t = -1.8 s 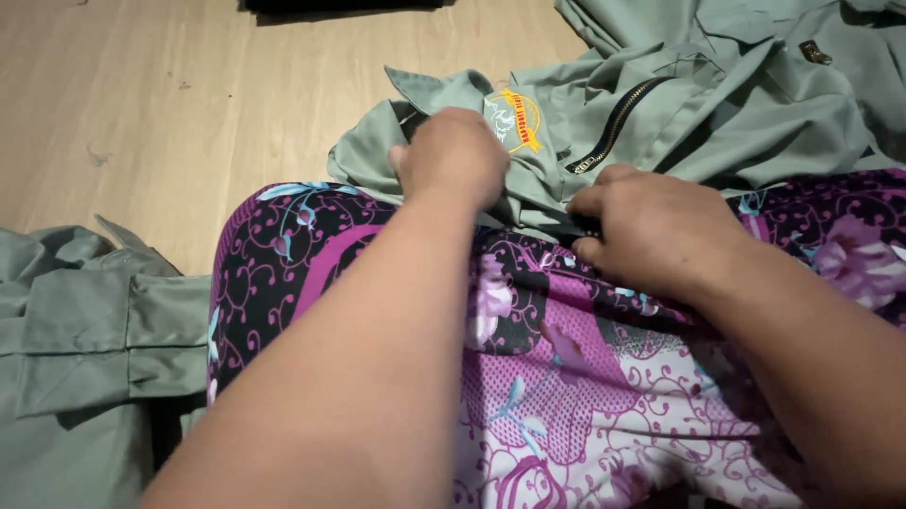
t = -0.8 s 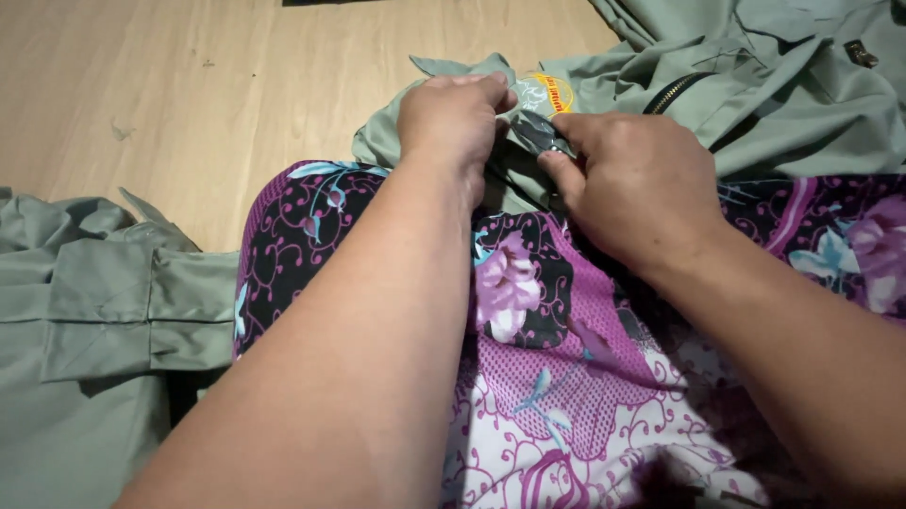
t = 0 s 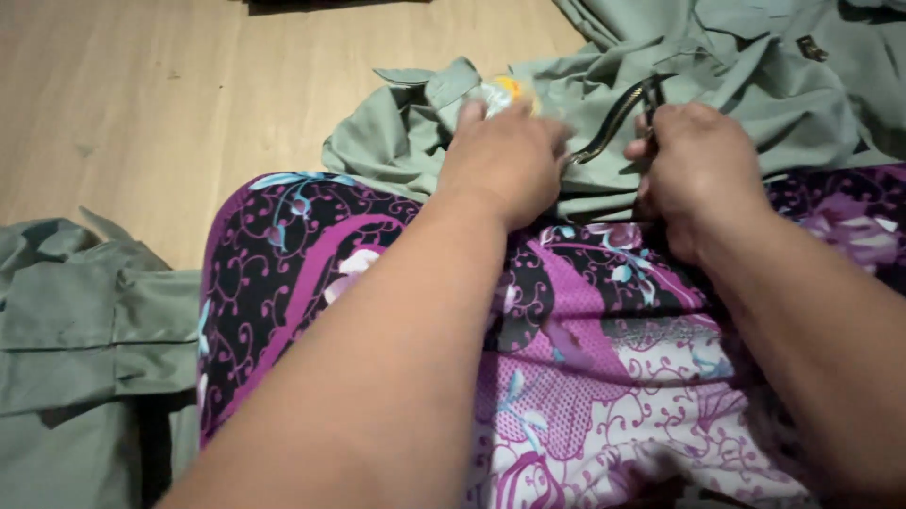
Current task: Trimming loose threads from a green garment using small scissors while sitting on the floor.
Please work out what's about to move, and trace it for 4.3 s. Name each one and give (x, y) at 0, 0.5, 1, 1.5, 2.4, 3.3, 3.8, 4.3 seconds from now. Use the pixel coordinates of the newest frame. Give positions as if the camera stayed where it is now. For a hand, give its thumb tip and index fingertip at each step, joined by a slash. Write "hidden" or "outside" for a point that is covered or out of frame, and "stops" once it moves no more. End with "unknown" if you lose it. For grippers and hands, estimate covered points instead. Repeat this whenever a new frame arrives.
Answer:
small black thread snips: (653, 106) (619, 123) (623, 114) (617, 146) (549, 150) (579, 161) (588, 182) (578, 159)
left hand: (542, 150)/(560, 140) (551, 152)/(555, 153) (497, 84)/(521, 89) (540, 75)/(545, 85) (453, 103)/(471, 98) (470, 117)/(482, 116) (419, 63)/(436, 94) (502, 100)/(514, 120)
right hand: (660, 117)/(636, 130) (630, 133)/(615, 166) (634, 121)/(616, 150) (582, 143)/(600, 151) (542, 161)/(564, 177) (581, 139)/(593, 182) (535, 207)/(558, 189) (578, 158)/(601, 171)

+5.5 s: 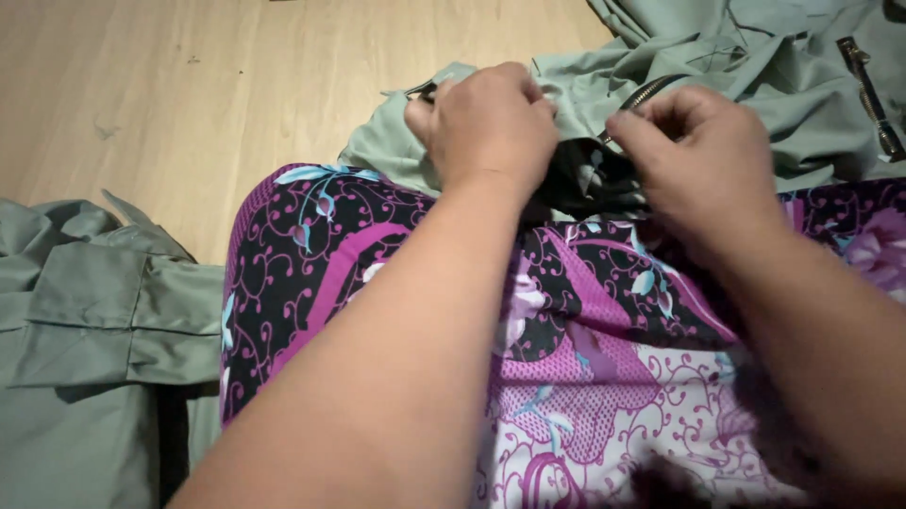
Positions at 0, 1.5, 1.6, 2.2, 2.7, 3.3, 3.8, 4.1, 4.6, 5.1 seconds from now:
green zippered garment: (697, 79) (693, 108) (696, 106) (691, 105) (693, 101) (691, 106) (695, 107) (695, 107) (691, 107) (685, 104)
small black thread snips: (617, 136) (597, 190) (596, 191) (585, 181) (586, 162) (560, 169) (586, 166) (552, 157) (578, 157) (564, 122)
left hand: (544, 104)/(547, 109) (513, 157)/(512, 139) (509, 158)/(508, 139) (510, 159)/(511, 141) (474, 65)/(469, 107) (534, 150)/(475, 130) (449, 167)/(449, 138) (438, 131)/(438, 116) (445, 105)/(461, 114) (524, 161)/(512, 127)
right hand: (611, 118)/(623, 140) (598, 196)/(621, 197) (594, 205)/(623, 204) (604, 186)/(617, 192) (577, 173)/(595, 178) (552, 178)/(569, 165) (566, 175)/(584, 162) (538, 166)/(560, 148) (544, 137)/(550, 142) (549, 166)/(566, 155)

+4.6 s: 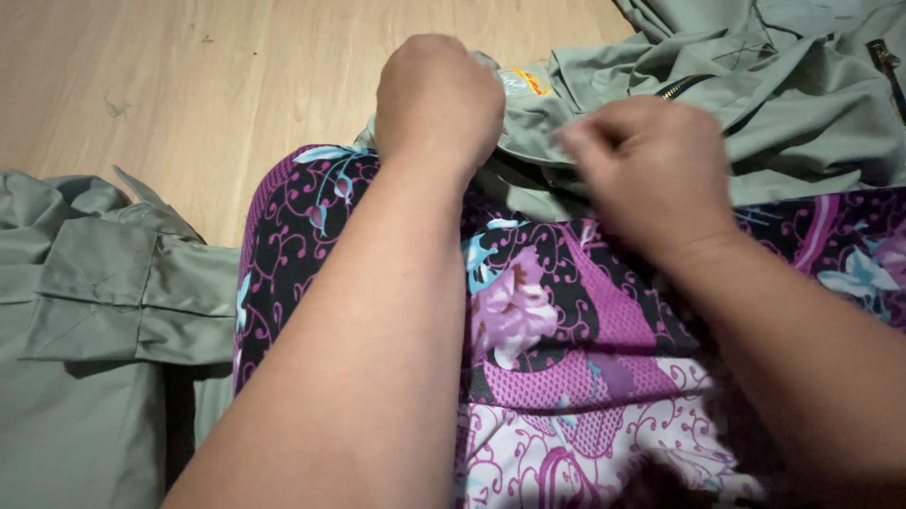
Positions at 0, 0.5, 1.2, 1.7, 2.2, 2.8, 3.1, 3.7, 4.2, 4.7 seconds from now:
green zippered garment: (725, 96) (715, 95) (725, 83) (733, 80) (715, 110) (711, 109) (719, 89) (728, 91) (731, 86) (734, 82)
small black thread snips: (602, 146) (587, 110) (672, 100) (703, 94) (781, 81) (735, 125) (768, 94) (734, 121) (760, 96) (719, 125)
left hand: (467, 88)/(483, 98) (544, 150)/(532, 114) (538, 185)/(534, 160) (524, 165)/(534, 153) (629, 149)/(577, 156) (491, 103)/(517, 90) (499, 91)/(524, 78) (610, 193)/(600, 185) (590, 195)/(607, 193) (584, 95)/(588, 112)
right hand: (568, 124)/(573, 130) (568, 156)/(587, 145) (612, 142)/(644, 126) (638, 129)/(673, 120) (723, 95)/(750, 98) (733, 148)/(723, 114) (783, 111)/(768, 74) (717, 147)/(719, 150) (741, 115)/(735, 115) (708, 156)/(708, 141)

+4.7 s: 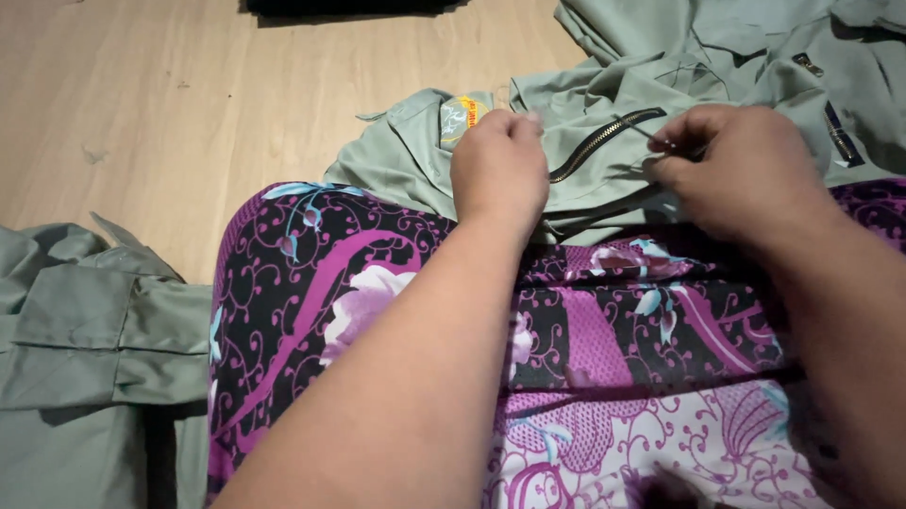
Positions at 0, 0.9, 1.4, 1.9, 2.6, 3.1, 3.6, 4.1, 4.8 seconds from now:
green zippered garment: (665, 102) (674, 125) (667, 124) (666, 129) (670, 124) (682, 124) stops
small black thread snips: (658, 140) (611, 215) (594, 179) (560, 220) (647, 192) (710, 172) (686, 172) (668, 180) (660, 172)
left hand: (535, 120)/(542, 135) (573, 158)/(570, 155) (578, 152)/(572, 144) (577, 149)/(572, 139) (590, 155)/(586, 143) (602, 160)/(602, 147) stops
right hand: (651, 169)/(651, 155) (615, 223)/(638, 213) (599, 181)/(638, 211) (571, 211)/(599, 240) (665, 170)/(699, 174) (704, 185)/(730, 173) (682, 186)/(709, 166) (667, 192)/(692, 174) (655, 190)/(682, 168)

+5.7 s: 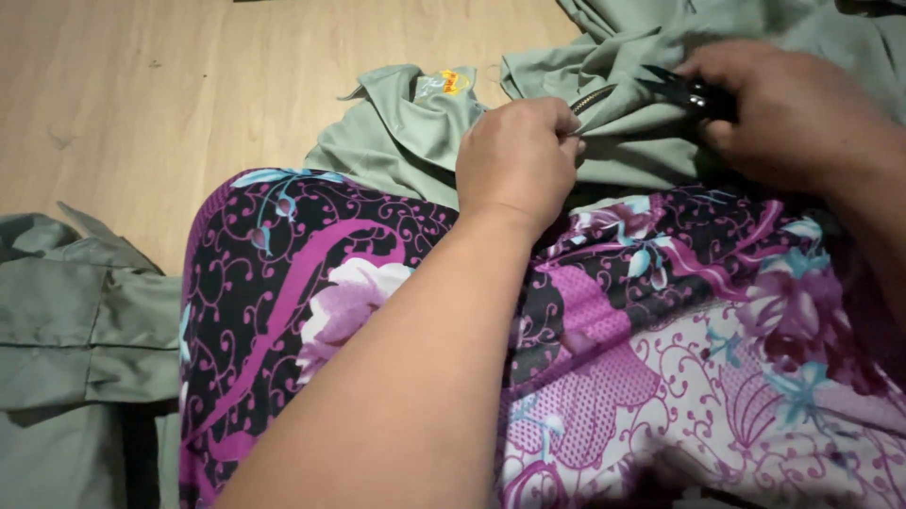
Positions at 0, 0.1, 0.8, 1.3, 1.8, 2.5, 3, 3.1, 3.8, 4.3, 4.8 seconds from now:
green zippered garment: (637, 102) (635, 94) (647, 78) (630, 88) (658, 62) (637, 63) (642, 71) (635, 71) (636, 71) (633, 78) (630, 86)
small black thread snips: (691, 95) (717, 79) (785, 23) (707, 77) (796, 30) (758, 76) (730, 85) (721, 90) (694, 110) (625, 125) (576, 147)
left hand: (570, 139)/(575, 131) (526, 113)/(538, 106) (520, 60)/(501, 62) (418, 73)/(428, 41) (412, 98)/(432, 59) (462, 61)/(473, 109) (575, 128)/(562, 123) (565, 127)/(558, 130) (578, 126)/(573, 128) (517, 71)/(514, 88) (529, 73)/(526, 92)
right hand: (721, 132)/(690, 72) (731, 122)/(716, 72) (763, 50)/(743, 30) (674, 124)/(665, 90) (796, 65)/(799, 57) (740, 111)/(757, 74) (722, 107)/(739, 69) (706, 117)/(728, 80) (674, 133)/(702, 91) (608, 141)/(639, 100) (573, 160)/(597, 152)

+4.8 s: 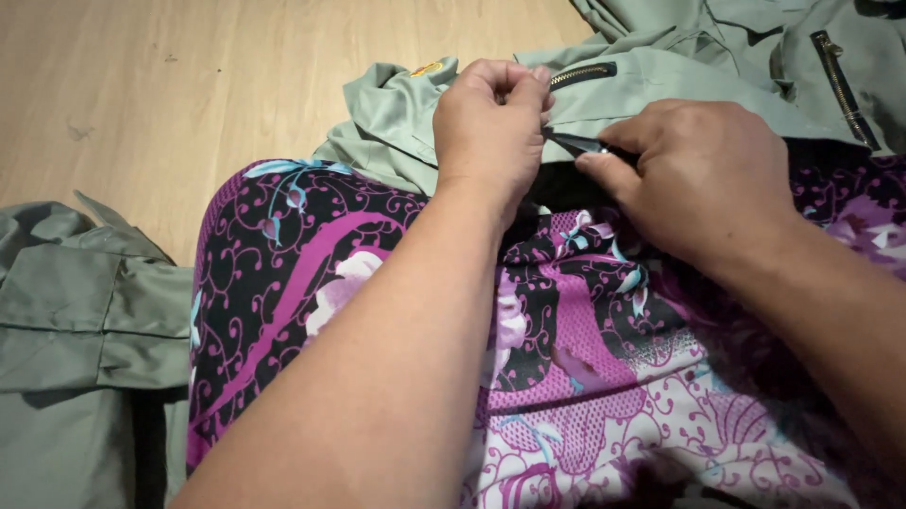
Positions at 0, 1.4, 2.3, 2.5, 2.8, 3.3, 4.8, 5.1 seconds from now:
green zippered garment: (644, 85) (643, 93) (650, 102) (654, 84) (650, 82) (639, 112) (654, 88) (648, 92)
small black thread snips: (587, 146) (685, 93) (689, 79) (641, 117) (650, 119) (719, 83) (720, 81) (687, 118)
left hand: (543, 71)/(539, 90) (586, 163)/(575, 114) (597, 137)/(615, 143) (604, 142)/(607, 146) (610, 157)/(616, 139) (595, 126)/(582, 123) (634, 114)/(633, 121) (603, 92)/(603, 110)
right hand: (584, 159)/(609, 151) (641, 114)/(659, 91) (654, 138)/(665, 122) (634, 149)/(644, 142) (645, 156)/(639, 150) (655, 124)/(682, 109) (670, 111)/(682, 112) (679, 126)/(695, 117)

